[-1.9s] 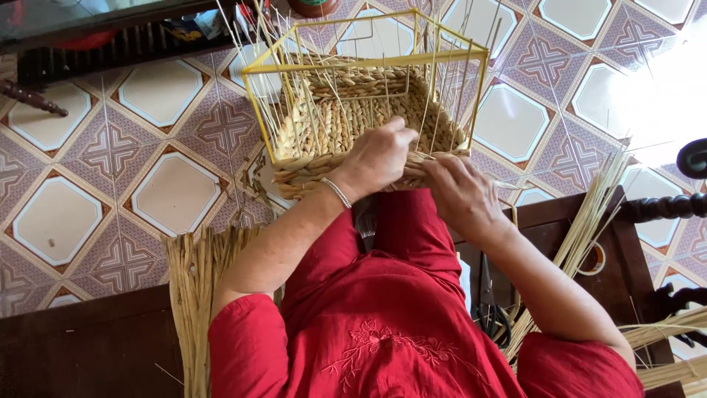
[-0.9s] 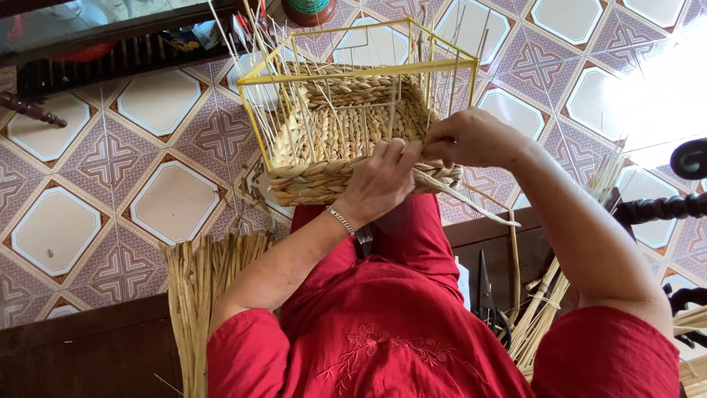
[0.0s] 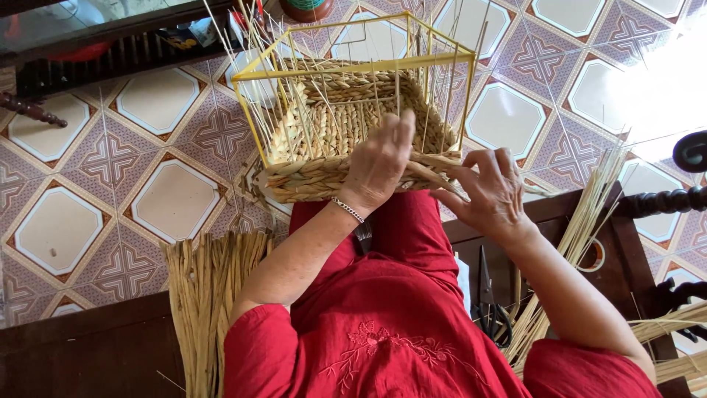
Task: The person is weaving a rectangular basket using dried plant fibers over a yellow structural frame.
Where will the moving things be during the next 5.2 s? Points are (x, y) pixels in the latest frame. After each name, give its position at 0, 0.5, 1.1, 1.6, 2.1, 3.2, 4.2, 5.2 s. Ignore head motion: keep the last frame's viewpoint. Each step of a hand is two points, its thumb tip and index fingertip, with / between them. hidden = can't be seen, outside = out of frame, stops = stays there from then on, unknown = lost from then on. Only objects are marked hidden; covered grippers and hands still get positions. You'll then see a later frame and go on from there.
woven basket with yellow frame: (356, 113) (355, 112) (353, 112) (335, 116) (337, 123) (328, 124) stops
left hand: (403, 129)/(408, 110) (425, 176)/(416, 162) (415, 157)/(409, 151) (394, 146)/(388, 137) (128, 219)/(200, 234) (407, 183)/(409, 173) (401, 157)/(401, 142) (398, 155)/(400, 126)
right hand: (434, 191)/(449, 170) (449, 146)/(460, 143) (444, 153)/(464, 157) (423, 162)/(436, 171) (425, 172)/(434, 179) (445, 156)/(460, 155) (438, 177)/(456, 179) (428, 203)/(431, 189)

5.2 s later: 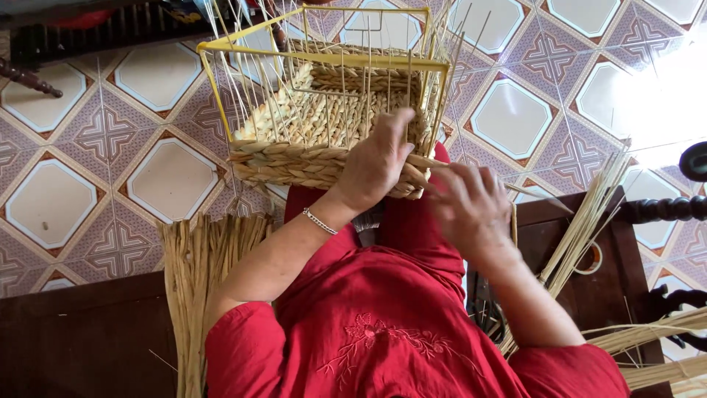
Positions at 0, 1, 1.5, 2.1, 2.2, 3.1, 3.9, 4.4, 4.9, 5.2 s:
woven basket with yellow frame: (329, 108) (333, 105) (331, 109) (334, 109) (331, 108) (337, 99) (353, 95) (349, 95) (349, 94) (344, 98)
dried plant fiber strand: hidden hidden hidden (189, 261) (193, 253) (502, 187) (519, 172) (517, 181) (530, 182) (435, 174)
left hand: (404, 145)/(408, 116) (420, 155)/(423, 145) (228, 230)/(215, 220) (193, 269)/(197, 277) (192, 265)/(191, 265) (411, 152)/(409, 140) (401, 144)/(411, 137) (401, 152)/(402, 157) (429, 151)/(410, 159) (386, 156)/(374, 168)
right hand: (432, 195)/(436, 180) (440, 141)/(438, 129) (458, 142)/(452, 141) (461, 145)/(455, 143) (460, 145)/(454, 143) (647, 132)/(635, 120) (434, 148)/(428, 142) (442, 172)/(446, 162) (444, 119)/(451, 120) (463, 95)/(466, 83)

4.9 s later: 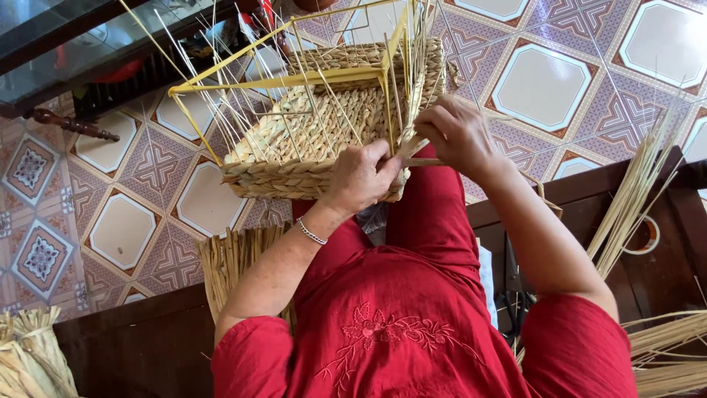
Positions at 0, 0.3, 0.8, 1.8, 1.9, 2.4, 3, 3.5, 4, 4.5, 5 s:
woven basket with yellow frame: (317, 113) (310, 118) (292, 139) (338, 95) (323, 98) (334, 105) (338, 102) (347, 93) stops
dried plant fiber strand: (519, 177) (415, 180) (370, 230) (361, 209) (349, 210) (359, 211) (360, 216) (357, 207) (363, 208) (347, 169) (440, 148)
left hand: (407, 156)/(390, 167) (362, 168)/(352, 182) (249, 216)/(245, 215) (246, 169)/(238, 164) (236, 168)/(215, 152) (260, 158)/(260, 146) (284, 167)/(275, 164) (281, 161)/(268, 156) (276, 143)/(270, 124) (288, 158)/(304, 148) (311, 160)/(301, 160)
right hand: (419, 121)/(426, 122) (453, 85)/(456, 72) (419, 80)/(412, 81) (458, 90)/(480, 59) (446, 85)/(466, 56) (295, 168)/(300, 154) (298, 143)/(318, 143) (306, 151)/(326, 146) (305, 147)/(309, 147) (309, 160)/(316, 156) (316, 132)/(329, 132)

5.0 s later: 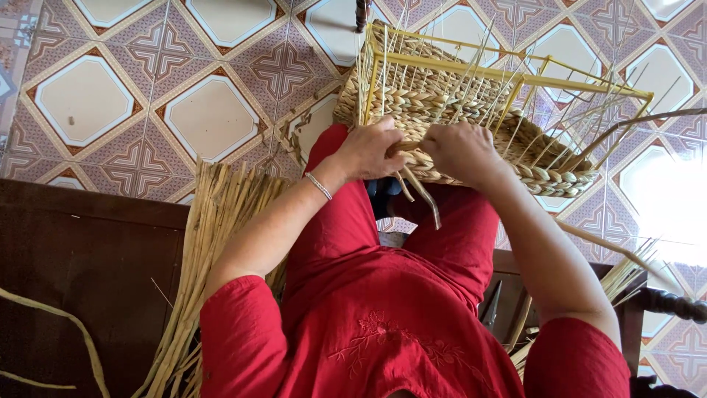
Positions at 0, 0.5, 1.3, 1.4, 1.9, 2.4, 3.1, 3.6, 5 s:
dried plant fiber strand: (541, 212) (494, 183) (489, 196) (492, 200) (465, 213) (464, 203) (475, 196) (478, 202) (503, 242)
left hand: (399, 156)/(388, 151) (385, 148)/(386, 148) (406, 139)/(415, 136) (404, 144)/(417, 141) (422, 167)/(410, 155) (420, 160)/(414, 158) (411, 134)/(404, 131) (381, 126)/(381, 123) (312, 190)/(311, 187)
right hand: (430, 138)/(439, 143) (412, 146)/(436, 149) (419, 177)/(425, 178) (422, 166)/(427, 164) (432, 151)/(436, 152) (434, 145)/(439, 142) (422, 160)/(439, 166) (423, 165)/(412, 148) (417, 165)/(421, 146)

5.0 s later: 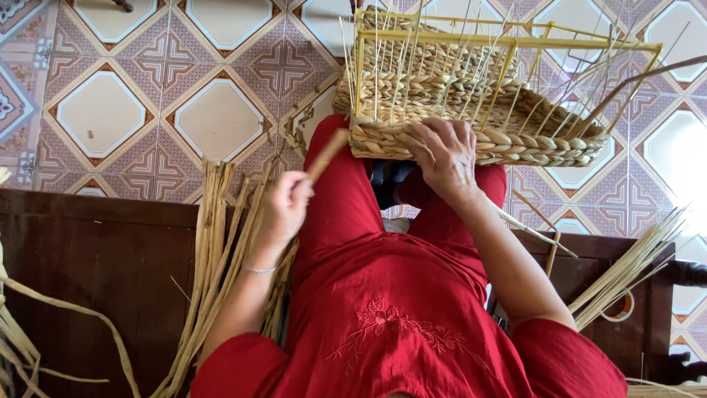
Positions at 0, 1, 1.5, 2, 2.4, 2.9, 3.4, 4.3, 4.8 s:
dried plant fiber strand: (503, 216) (472, 185) (474, 190) hidden hidden hidden hidden hidden hidden
dried plant fiber strand: (289, 205) (469, 189) (550, 203) (511, 184) (526, 192) (524, 182) (529, 199) hidden hidden
left hand: (309, 181)/(308, 179) (400, 133)/(394, 117) (401, 125)/(398, 122) (400, 138)/(393, 141) (402, 115)/(404, 94) (406, 119)/(421, 116) (428, 138)/(415, 132) (416, 107)/(425, 86) (417, 133)/(430, 121)
right hand: (410, 147)/(411, 126) (657, 111)/(632, 104) (552, 106)/(554, 99) (413, 132)/(425, 128) (433, 138)/(445, 132) (449, 152)/(457, 149) (470, 109)/(473, 118) (446, 144)/(457, 132) (454, 140)/(461, 134)

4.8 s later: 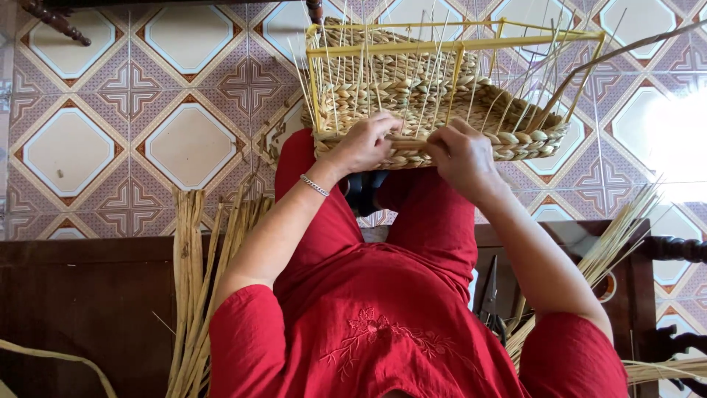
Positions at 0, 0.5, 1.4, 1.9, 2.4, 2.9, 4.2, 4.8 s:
left hand: (388, 143)/(400, 130) (413, 151)/(399, 141) (400, 120)/(399, 90) (402, 135)/(420, 125) (429, 141)/(414, 136) (406, 140)/(407, 138) (422, 138)/(426, 139) (429, 137)/(428, 128)
right hand: (425, 148)/(430, 141) (425, 134)/(436, 133) (422, 151)/(433, 146) (454, 145)/(455, 144) (449, 128)/(457, 134) (426, 133)/(450, 130) (457, 119)/(468, 116) (462, 131)/(469, 139)

